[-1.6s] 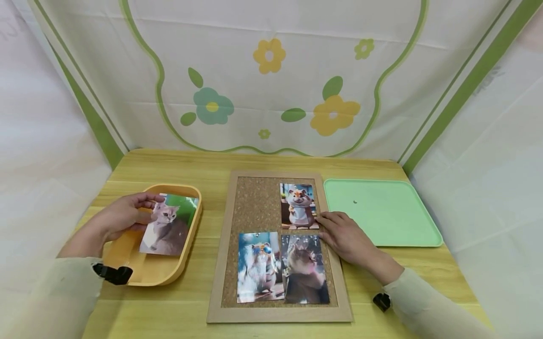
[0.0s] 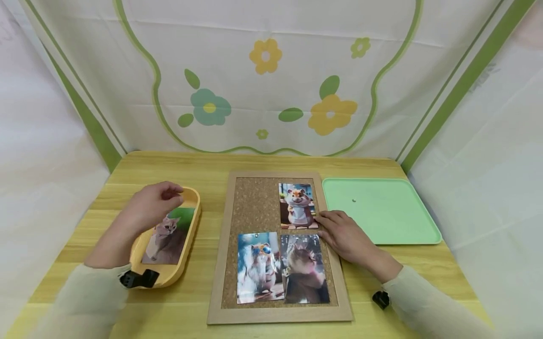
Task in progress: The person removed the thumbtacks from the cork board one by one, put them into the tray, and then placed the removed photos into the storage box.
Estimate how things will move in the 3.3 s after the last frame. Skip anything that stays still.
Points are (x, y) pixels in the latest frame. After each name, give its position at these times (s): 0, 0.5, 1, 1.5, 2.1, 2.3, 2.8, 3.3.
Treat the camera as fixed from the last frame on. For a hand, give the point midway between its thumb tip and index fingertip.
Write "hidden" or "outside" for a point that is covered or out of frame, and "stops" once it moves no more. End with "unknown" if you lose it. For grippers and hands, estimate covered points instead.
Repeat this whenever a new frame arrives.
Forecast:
left hand: (182, 195) (245, 190) (280, 204) (288, 211) unknown

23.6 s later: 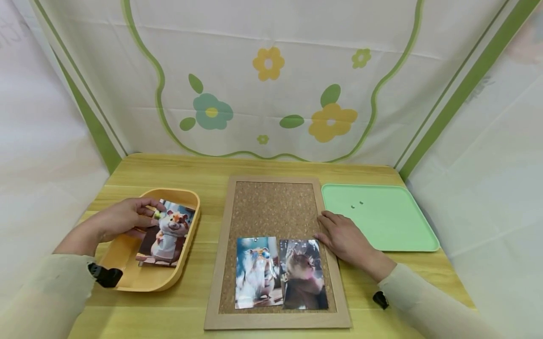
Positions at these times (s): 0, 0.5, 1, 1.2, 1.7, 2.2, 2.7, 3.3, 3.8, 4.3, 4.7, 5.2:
left hand: (158, 218) (150, 212) (180, 214) (201, 221) (243, 255) (254, 273) (252, 272) (247, 272) stops
right hand: (318, 227) (318, 227) (318, 227) (319, 226) (319, 226) (319, 225) (319, 226) (319, 225) (317, 226) (316, 225) (297, 223) (266, 232)

